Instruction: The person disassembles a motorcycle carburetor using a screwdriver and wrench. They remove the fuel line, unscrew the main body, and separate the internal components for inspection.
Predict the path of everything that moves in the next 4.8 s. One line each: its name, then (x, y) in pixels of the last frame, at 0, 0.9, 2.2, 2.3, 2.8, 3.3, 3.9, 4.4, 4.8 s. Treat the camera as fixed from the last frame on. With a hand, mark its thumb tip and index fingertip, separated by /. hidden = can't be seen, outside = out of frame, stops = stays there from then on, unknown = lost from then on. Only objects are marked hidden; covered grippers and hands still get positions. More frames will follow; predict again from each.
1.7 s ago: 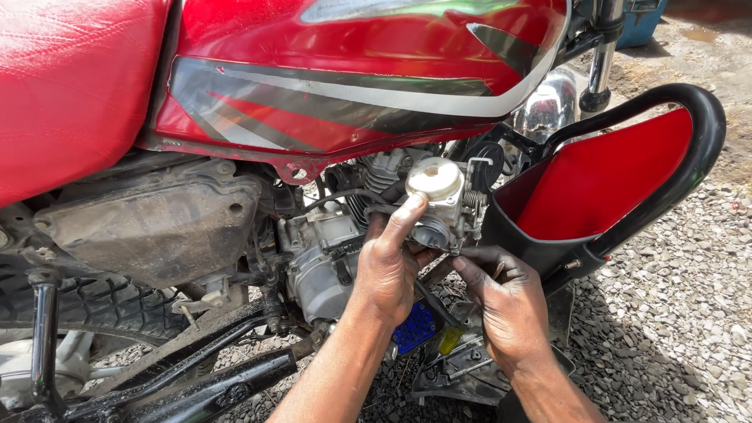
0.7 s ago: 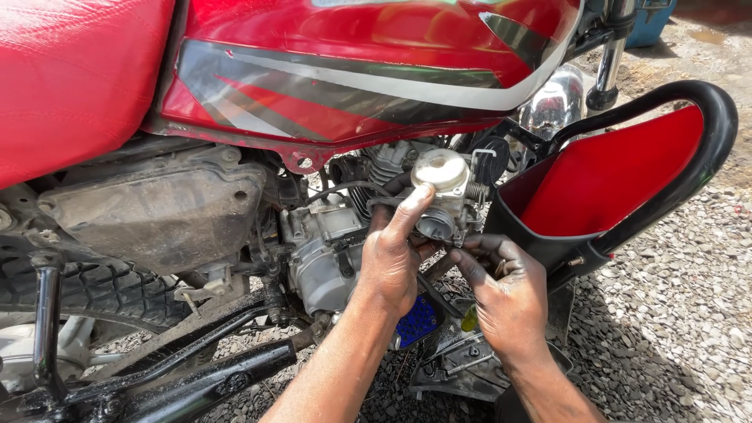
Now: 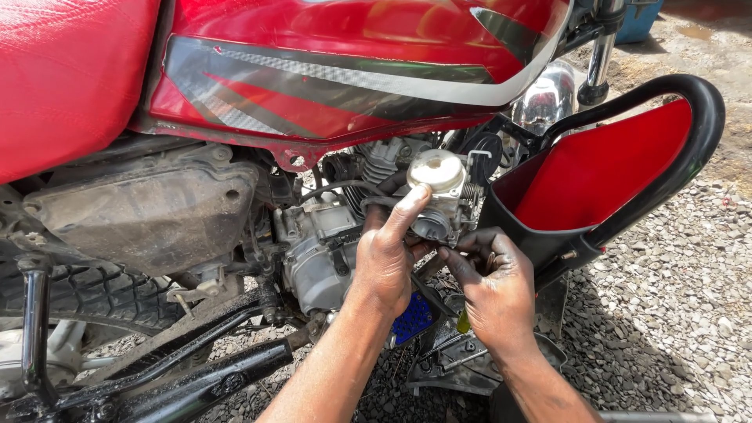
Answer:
silver carburetor body with cream cap: (438, 197) (437, 191) (441, 192) (441, 192) (445, 185) (443, 184) (452, 176) (453, 189) (474, 200)
left hand: (421, 193)/(413, 183) (420, 187)/(414, 178) (425, 187)/(415, 181) (424, 188)/(415, 183) (431, 179)/(407, 172) (426, 183)/(413, 175) (437, 172)/(419, 162) (435, 188)/(422, 164) (457, 196)/(451, 176)
right hand: (442, 250)/(459, 247) (445, 248)/(455, 239) (445, 245)/(459, 243) (440, 248)/(457, 242) (437, 242)/(455, 234) (468, 357)/(460, 348) (452, 369)/(458, 363) unknown

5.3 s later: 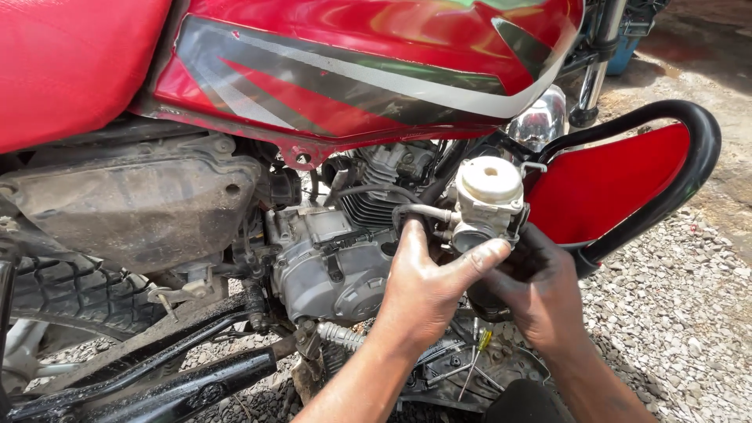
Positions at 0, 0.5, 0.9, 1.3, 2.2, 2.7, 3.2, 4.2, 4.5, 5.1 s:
silver carburetor body with cream cap: (488, 207) (492, 218) (454, 221) (446, 216) (404, 234) (419, 365) outside (446, 387) hidden hidden
square metal carburetor float bowl: hidden hidden hidden (457, 271) (445, 296) (451, 301) (470, 312) (468, 330) (454, 346) (445, 359)
left hand: (496, 246)/(461, 228) (480, 242)/(451, 222) (452, 234)/(410, 213) (441, 235)/(409, 209) (382, 264)/(387, 262) unknown
right hand: (470, 271)/(478, 223) (480, 268)/(490, 229) (442, 271)/(458, 239) (440, 287)/(452, 247) (446, 318)/(444, 274) (455, 328)/(453, 283) (472, 339)/(473, 291) (468, 359)/(476, 310) (455, 375)/(457, 322) (452, 390)/(448, 337)

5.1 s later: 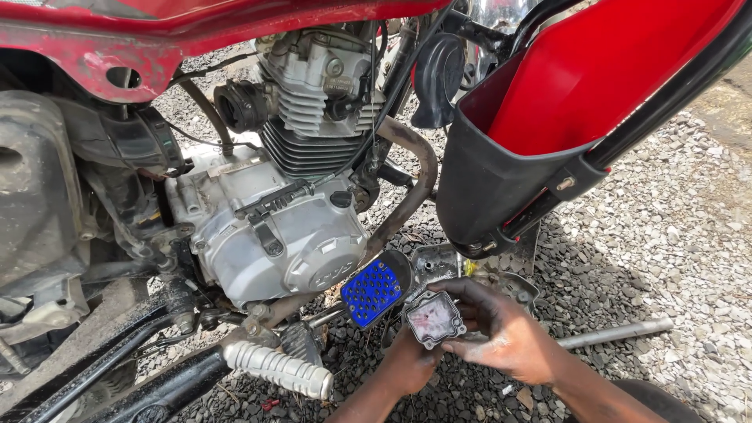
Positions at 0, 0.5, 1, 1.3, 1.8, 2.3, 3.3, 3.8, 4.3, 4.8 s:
square metal carburetor float bowl: (434, 320) (433, 333) (431, 334) (439, 329) (439, 326) (445, 314) (433, 304) (441, 324) (445, 331) (446, 330)
left hand: (453, 338)/(464, 324) (449, 326)/(462, 315) (446, 320)/(462, 312) (446, 314)/(462, 306) (442, 307)/(460, 301) (437, 304)/(456, 299) (428, 336)/(413, 306) (442, 348)/(426, 309) (441, 356)/(433, 312) (441, 357)/(433, 315)
right hand: (446, 352)/(434, 295) (443, 360)/(428, 303) (444, 360)/(426, 305) (450, 355)/(433, 298) (451, 351)/(435, 296) (457, 342)/(441, 289) (438, 330)/(436, 281) (451, 326)/(440, 319) (452, 336)/(443, 315) (458, 335)/(448, 303)

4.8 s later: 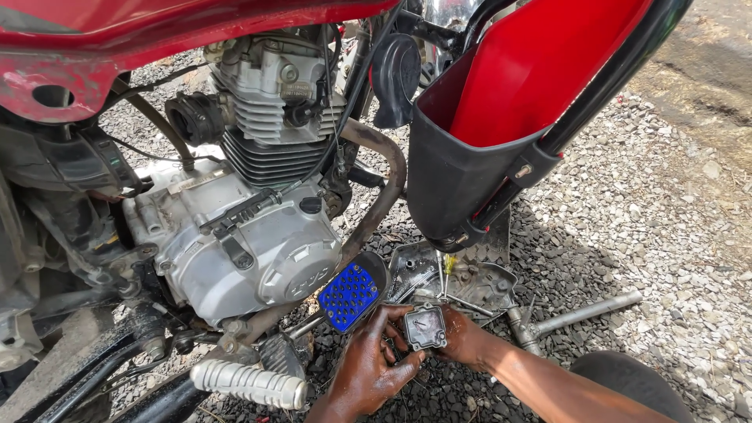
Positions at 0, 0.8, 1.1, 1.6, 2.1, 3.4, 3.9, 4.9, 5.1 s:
left hand: (422, 355)/(411, 314) (423, 357)/(419, 310) (421, 365)/(420, 317) (427, 363)/(426, 315) (423, 363)/(417, 316) (417, 356)/(410, 309) (412, 355)/(410, 310) (404, 355)/(403, 311) (402, 357)/(402, 312)
right hand: (441, 331)/(429, 300) (453, 349)/(424, 315) (452, 359)/(419, 313) (426, 304)/(405, 317) (425, 337)/(413, 305) (422, 347)/(415, 334) (411, 352)/(414, 359) (404, 342)/(405, 339) (408, 343)/(407, 337)

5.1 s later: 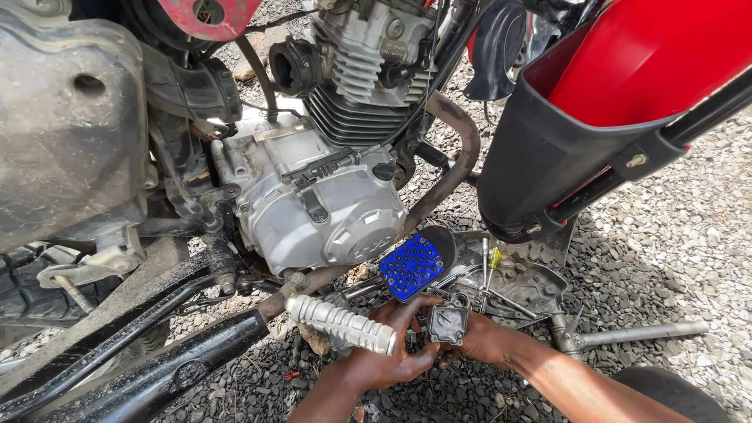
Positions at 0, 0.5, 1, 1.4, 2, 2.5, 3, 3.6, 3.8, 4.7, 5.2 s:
square metal carburetor float bowl: (448, 324) (461, 334) (463, 338) (456, 330) (437, 310) stops
left hand: (433, 348)/(439, 304) (447, 357)/(453, 313) (449, 361)/(458, 313) (439, 359)/(450, 310) (423, 330)/(414, 303) (420, 343)/(405, 274) (431, 331)/(411, 292) (422, 335)/(408, 298) (419, 334)/(411, 296) (424, 343)/(414, 297) (424, 339)/(412, 303)
right hand: (437, 336)/(435, 330) (437, 330)/(432, 317) (441, 299)/(423, 308) (429, 319)/(418, 312) (444, 330)/(430, 340) (442, 327)/(428, 321) (442, 318)/(427, 314) stops

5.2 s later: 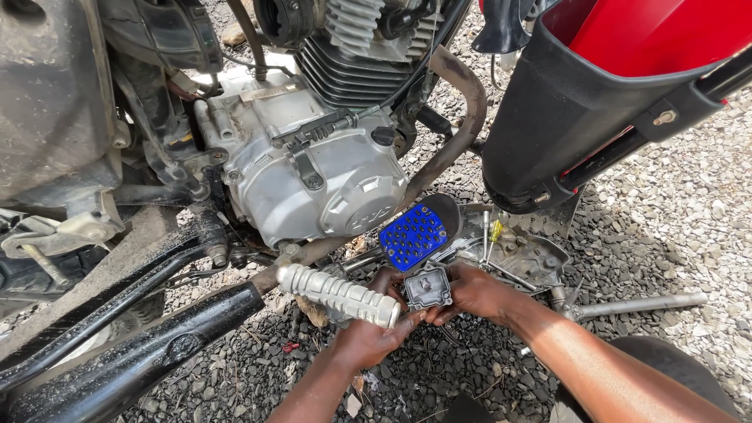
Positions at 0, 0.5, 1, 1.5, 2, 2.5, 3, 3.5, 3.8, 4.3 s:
square metal carburetor float bowl: (428, 288) (402, 316) hidden hidden hidden (399, 303) (412, 292) (493, 239) (484, 230) hidden
left hand: (418, 319)/(406, 283) (402, 329)/(369, 272) (380, 345)/(343, 364) (404, 328)/(381, 335) (380, 320)/(368, 307) (403, 318)/(382, 304) (409, 327)/(391, 320) (392, 345)/(390, 322) (393, 341)/(390, 313) (399, 382)/(395, 379)
right hand: (434, 299)/(420, 298) (427, 297)/(425, 307) (412, 302)/(424, 315) (408, 307)/(405, 278) (415, 297)/(438, 316) (415, 332)/(413, 287) (420, 315)/(416, 275) (496, 261)/(492, 231) (476, 249)/(479, 216) (450, 229)/(452, 234)

